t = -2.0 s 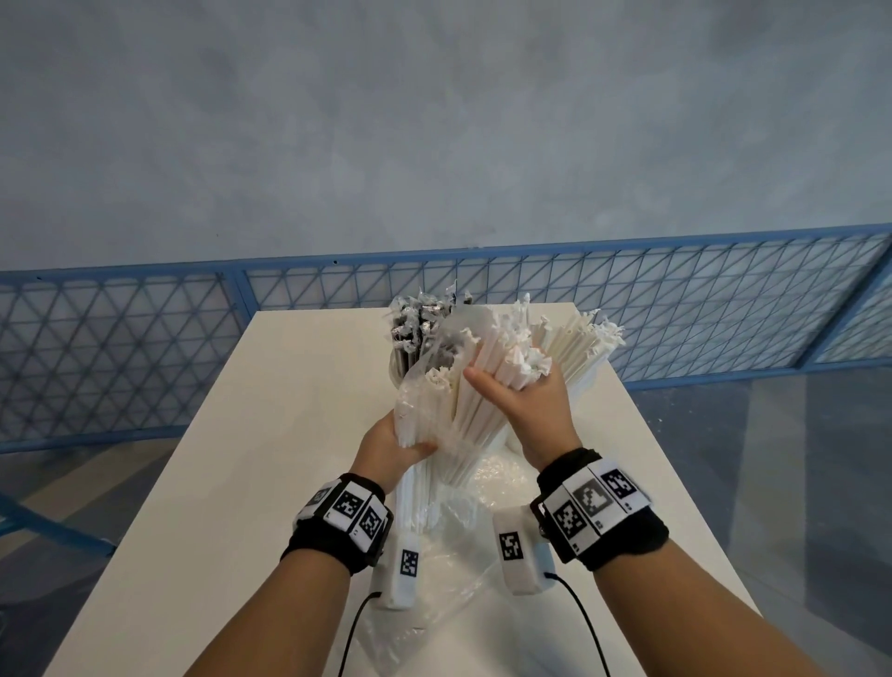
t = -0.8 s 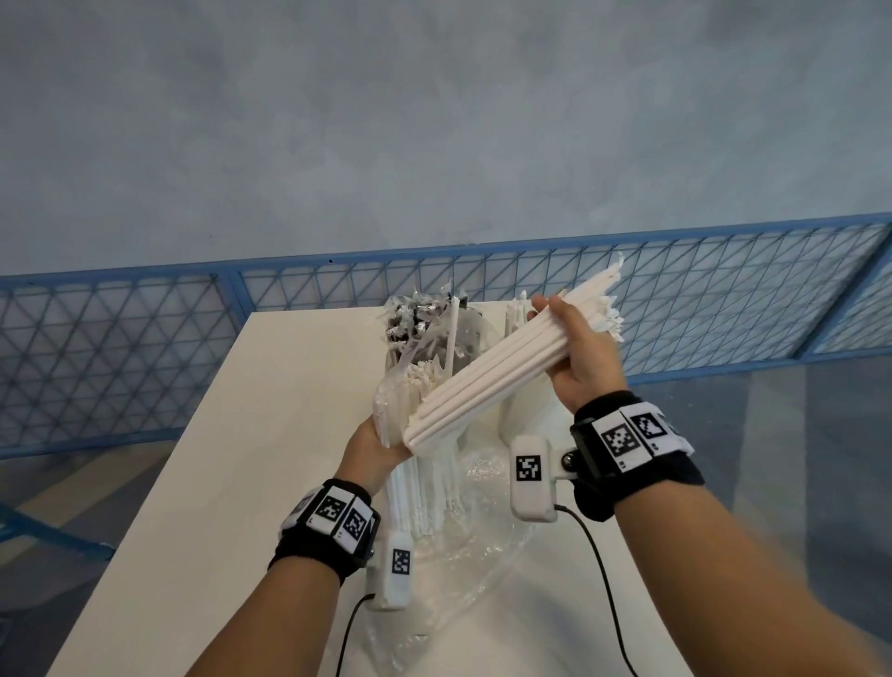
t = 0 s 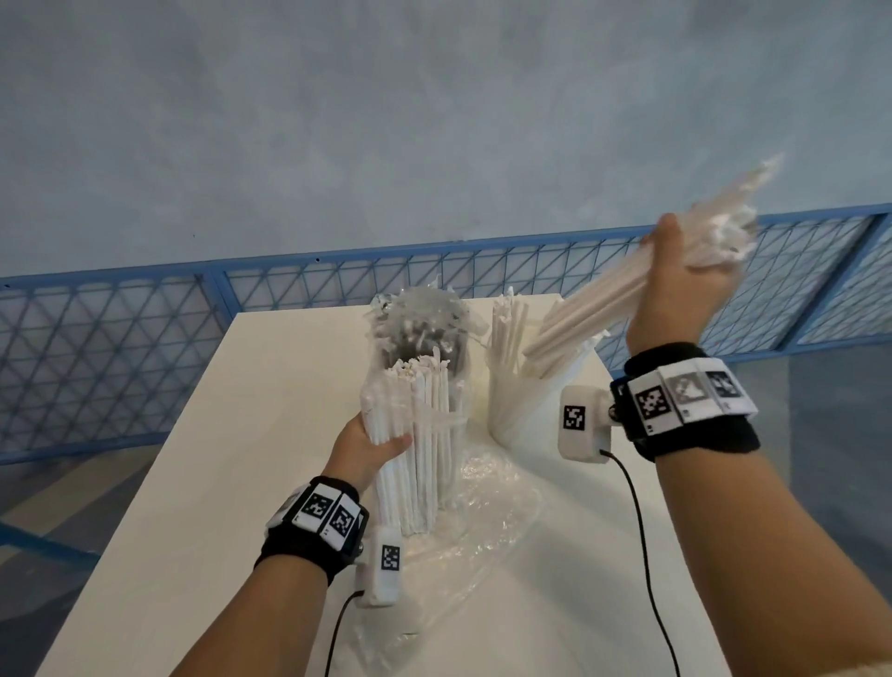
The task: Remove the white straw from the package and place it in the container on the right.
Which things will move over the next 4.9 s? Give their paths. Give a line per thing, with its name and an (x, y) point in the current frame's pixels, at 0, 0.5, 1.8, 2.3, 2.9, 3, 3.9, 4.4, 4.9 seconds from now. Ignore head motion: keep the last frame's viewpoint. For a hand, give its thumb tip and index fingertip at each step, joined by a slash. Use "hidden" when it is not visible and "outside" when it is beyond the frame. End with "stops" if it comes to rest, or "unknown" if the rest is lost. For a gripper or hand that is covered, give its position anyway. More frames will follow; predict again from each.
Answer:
clear plastic bag: (429, 477) (435, 473) (439, 472) (437, 471) (424, 499) (425, 500) (428, 492) (429, 482) (428, 480)
bundle of white straws: (641, 276) (540, 331) (525, 340) hidden hidden hidden hidden hidden hidden
bundle of white straws: hidden hidden hidden hidden (440, 443) (441, 444) (473, 408) (524, 362) (623, 319)
bundle of white straws: hidden hidden hidden hidden hidden hidden (400, 448) (387, 449) (373, 445)
left hand: (412, 438)/(400, 418) (422, 438)/(410, 418) (424, 436)/(412, 419) (425, 432)/(414, 413) (435, 447)/(424, 421) (428, 450)/(420, 424) (426, 444)/(421, 429) (407, 439)/(401, 427) (398, 432)/(393, 422)
right hand: (663, 219)/(707, 224) (522, 307)/(560, 289) (525, 309)/(535, 285) (528, 300)/(534, 286) (422, 424)/(434, 389) (418, 428)/(428, 406) (467, 358)/(463, 364) (567, 307)/(567, 309) (675, 270)/(690, 277)

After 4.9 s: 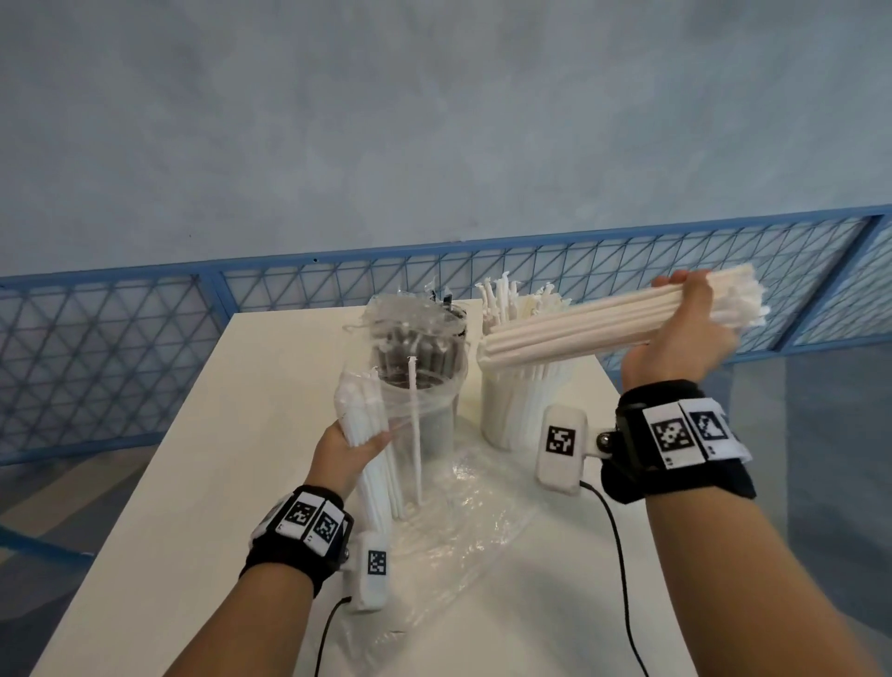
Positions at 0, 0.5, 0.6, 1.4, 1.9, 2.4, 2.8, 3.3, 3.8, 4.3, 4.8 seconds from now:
clear plastic bag: (425, 482) (435, 473) (436, 476) (437, 472) (429, 483) (422, 521) (422, 515) (440, 485) (450, 479) (440, 455) (435, 453)
bundle of white straws: (620, 321) (544, 319) (537, 333) hidden hidden hidden hidden hidden hidden hidden hidden
bundle of white straws: (369, 447) (405, 443) (403, 449) (402, 454) (403, 458) (416, 459) (448, 437) (503, 384) (616, 328) (569, 302) (535, 320)
left hand: (395, 433)/(390, 424) (438, 430)/(429, 417) (431, 437)/(430, 428) (432, 437)/(424, 426) (430, 445)/(422, 428) (450, 483)/(451, 435) (446, 476)/(446, 438) (451, 447)/(457, 447) (412, 444)/(430, 433) (403, 416)/(422, 421) (404, 429)/(428, 440)
right hand: (672, 272)/(686, 280) (532, 286)/(545, 279) (517, 303)/(532, 293) (513, 310)/(535, 268) (461, 388)/(452, 382) (405, 455)/(406, 417) (420, 421)/(431, 416) (480, 347)/(489, 350) (653, 271)/(655, 285) (554, 254)/(564, 271) (509, 310)/(531, 301)

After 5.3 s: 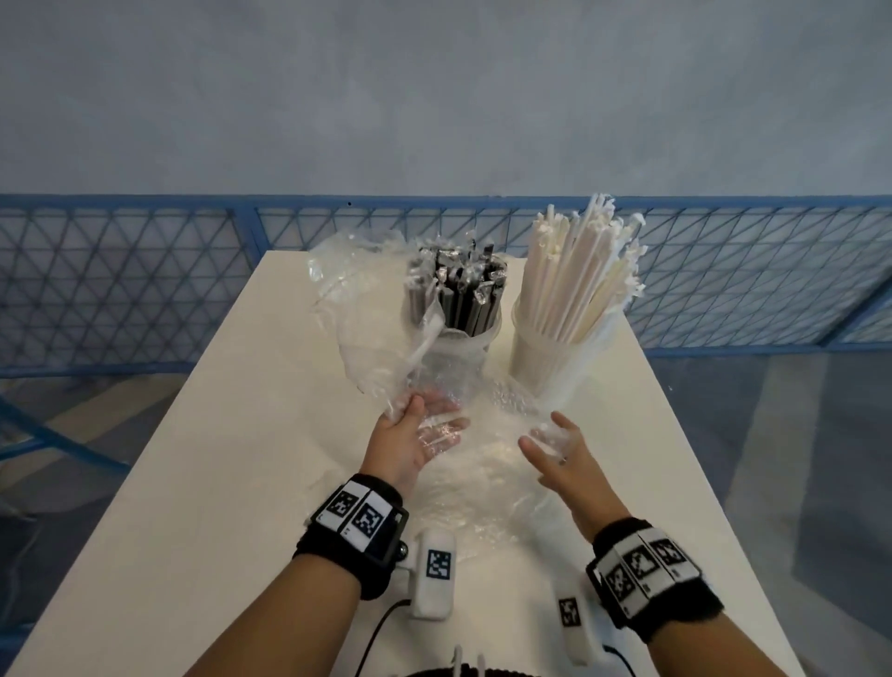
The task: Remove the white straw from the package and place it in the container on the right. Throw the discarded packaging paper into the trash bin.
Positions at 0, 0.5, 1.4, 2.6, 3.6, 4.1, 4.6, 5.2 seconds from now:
clear plastic bag: (439, 419) (466, 483) (443, 509) (486, 507) (529, 480) stops
bundle of white straws: (578, 279) (578, 279) (578, 279) (578, 279) (578, 273) (590, 245) (568, 303) hidden
left hand: (421, 395)/(445, 397) (417, 425)/(391, 427) (371, 459)/(379, 477) (434, 547)/(423, 447) (580, 335)/(530, 261) (609, 283)/(561, 229) (569, 337)/(538, 281) (568, 311)/(531, 242)
right hand: (515, 436)/(545, 409) (540, 448)/(539, 445) (478, 532)/(475, 461) (552, 591)/(561, 479) (567, 335)/(582, 298) (577, 271)/(608, 222) (555, 311)/(586, 268) (543, 280)/(537, 234)

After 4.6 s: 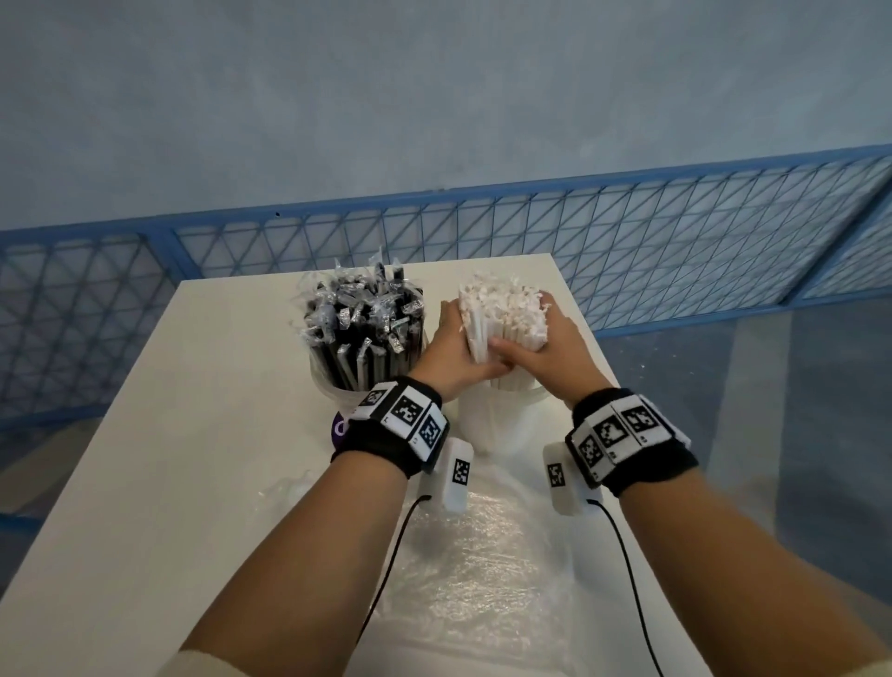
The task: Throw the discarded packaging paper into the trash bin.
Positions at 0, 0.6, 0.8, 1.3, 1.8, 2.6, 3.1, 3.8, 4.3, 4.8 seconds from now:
clear plastic bag: (471, 565) (471, 565) (471, 565) (471, 565) (420, 573) (274, 539) (230, 569) (250, 653) (51, 665) hidden
left hand: (508, 373)/(470, 306) (503, 346)/(454, 264) (504, 377)/(443, 279) (508, 390)/(434, 286) (423, 543)/(413, 458) (251, 544)/(210, 504) (199, 571)/(189, 589) (138, 579)/(157, 595) (9, 648)/(2, 618) unknown
right hand: (488, 346)/(521, 287) (457, 326)/(449, 263) (470, 324)/(473, 269) (514, 312)/(520, 271) (446, 536)/(440, 462) (331, 532)/(336, 535) (278, 541)/(287, 513) (309, 527)/(292, 539) (179, 535)/(139, 552) unknown

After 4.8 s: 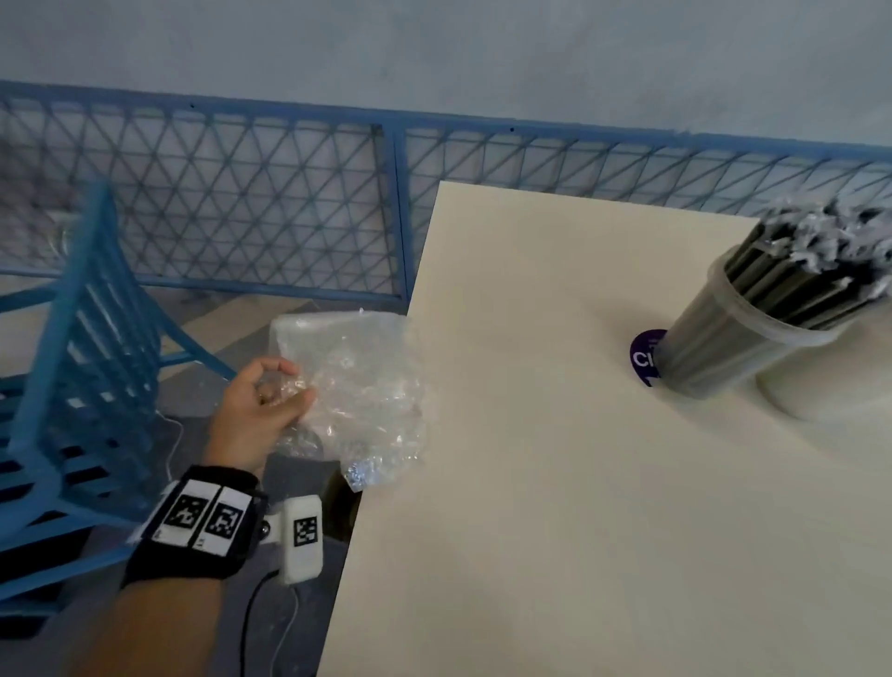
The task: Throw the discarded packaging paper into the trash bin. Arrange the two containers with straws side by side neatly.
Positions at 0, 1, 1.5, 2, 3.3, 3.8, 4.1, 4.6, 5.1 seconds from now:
plastic container of white straws: (836, 370) (836, 370) (836, 370) (836, 370) (836, 370) (836, 370) (836, 370) (851, 363) (812, 334)
plastic container of black straws: (746, 328) (746, 328) (746, 328) (746, 328) (746, 328) (746, 328) (746, 328) (754, 341) (727, 258)

